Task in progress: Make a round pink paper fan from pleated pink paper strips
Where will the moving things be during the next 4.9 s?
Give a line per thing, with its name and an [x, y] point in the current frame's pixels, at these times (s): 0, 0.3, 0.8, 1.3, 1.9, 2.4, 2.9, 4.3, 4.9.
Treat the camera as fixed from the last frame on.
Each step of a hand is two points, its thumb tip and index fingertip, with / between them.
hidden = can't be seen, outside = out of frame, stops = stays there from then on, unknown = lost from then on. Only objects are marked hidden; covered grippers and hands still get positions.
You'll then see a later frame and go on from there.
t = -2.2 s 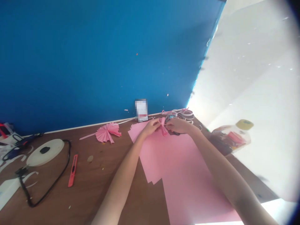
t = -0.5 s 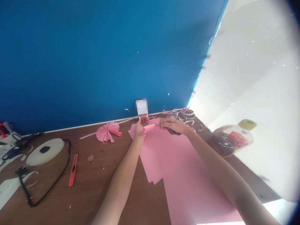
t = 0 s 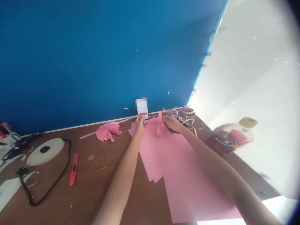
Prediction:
pleated pink paper strip with thin tie: [159, 124] [160, 127] [161, 127] [162, 128] [162, 131] [161, 125] [161, 123] [158, 122] [158, 123]
left hand: [143, 115]/[144, 118] [146, 117]/[147, 120] [148, 117]/[150, 120] unknown

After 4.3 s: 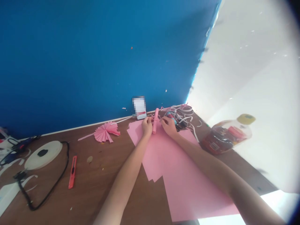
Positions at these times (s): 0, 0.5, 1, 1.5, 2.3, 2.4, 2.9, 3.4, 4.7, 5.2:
pleated pink paper strip with thin tie: [156, 121] [157, 122] [156, 124] [156, 123] [154, 126] [155, 127] [158, 128] [159, 126] [158, 122] [156, 121]
left hand: [150, 118]/[153, 120] [154, 117]/[156, 121] [154, 120]/[156, 124] [150, 118]/[151, 121] [156, 118]/[157, 122] [157, 120]/[158, 124] [161, 123]/[160, 128] [160, 120]/[158, 127] [155, 115]/[156, 118] [155, 116]/[156, 119]
right hand: [162, 120]/[161, 124] [162, 119]/[162, 123] [162, 120]/[162, 124] [164, 117]/[163, 121] [163, 114]/[160, 118] [163, 114]/[161, 117] [162, 114]/[161, 119] [166, 114]/[163, 114] [161, 119]/[163, 122] [164, 127]/[165, 128]

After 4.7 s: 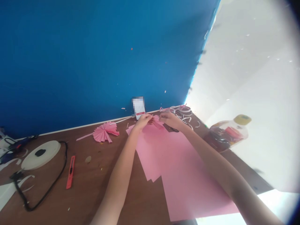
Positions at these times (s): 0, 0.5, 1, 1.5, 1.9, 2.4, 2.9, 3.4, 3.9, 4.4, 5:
left hand: [153, 116]/[155, 118] [154, 116]/[155, 119] [156, 118]/[157, 121] [154, 118]/[154, 120] [154, 119]/[155, 121] [153, 121]/[153, 120] [152, 121]/[153, 120] [153, 122]/[155, 123] [152, 122]/[154, 120] stops
right hand: [160, 119]/[161, 122] [163, 127]/[164, 128] [164, 129]/[166, 129] [167, 131]/[169, 130] [168, 132]/[170, 130] [169, 132]/[171, 130] [170, 132]/[172, 130] [166, 128]/[167, 129] [158, 121]/[154, 121] [154, 122]/[152, 118] [153, 122]/[152, 118]

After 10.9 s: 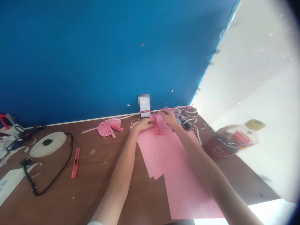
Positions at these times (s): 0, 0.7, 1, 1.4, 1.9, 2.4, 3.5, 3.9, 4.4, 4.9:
left hand: [154, 124]/[152, 125] [155, 120]/[155, 121] [154, 115]/[152, 119] [156, 126]/[154, 124] [154, 120]/[154, 122] [153, 110]/[153, 113] [157, 120]/[157, 120] [156, 118]/[154, 119] [153, 116]/[151, 118] [148, 113]/[146, 112]
right hand: [159, 112]/[159, 114] [160, 113]/[159, 114] [160, 112]/[159, 114] [160, 113]/[159, 115] [159, 113]/[158, 115] [158, 114]/[157, 116] [160, 114]/[158, 110] [156, 124]/[156, 119] [158, 120]/[158, 122] [163, 115]/[162, 115]

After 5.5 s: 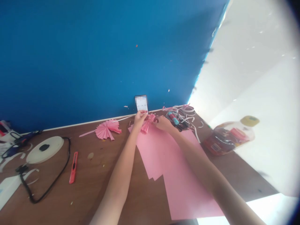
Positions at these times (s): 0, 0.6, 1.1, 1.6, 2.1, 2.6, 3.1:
pleated pink paper strip with thin tie: [148, 123] [148, 123] [151, 123] [151, 127] [153, 127] [148, 127] [147, 127]
left hand: [147, 114]/[146, 113] [144, 114]/[142, 113] [146, 115]/[144, 113] [150, 117]/[150, 117] [152, 118]/[153, 118] [146, 116]/[146, 115] [147, 117]/[147, 115]
right hand: [152, 122]/[154, 123] [154, 119]/[153, 121] [156, 116]/[156, 119] [152, 119]/[152, 122] [157, 118]/[156, 120] [157, 120]/[155, 119] [155, 121]/[153, 121]

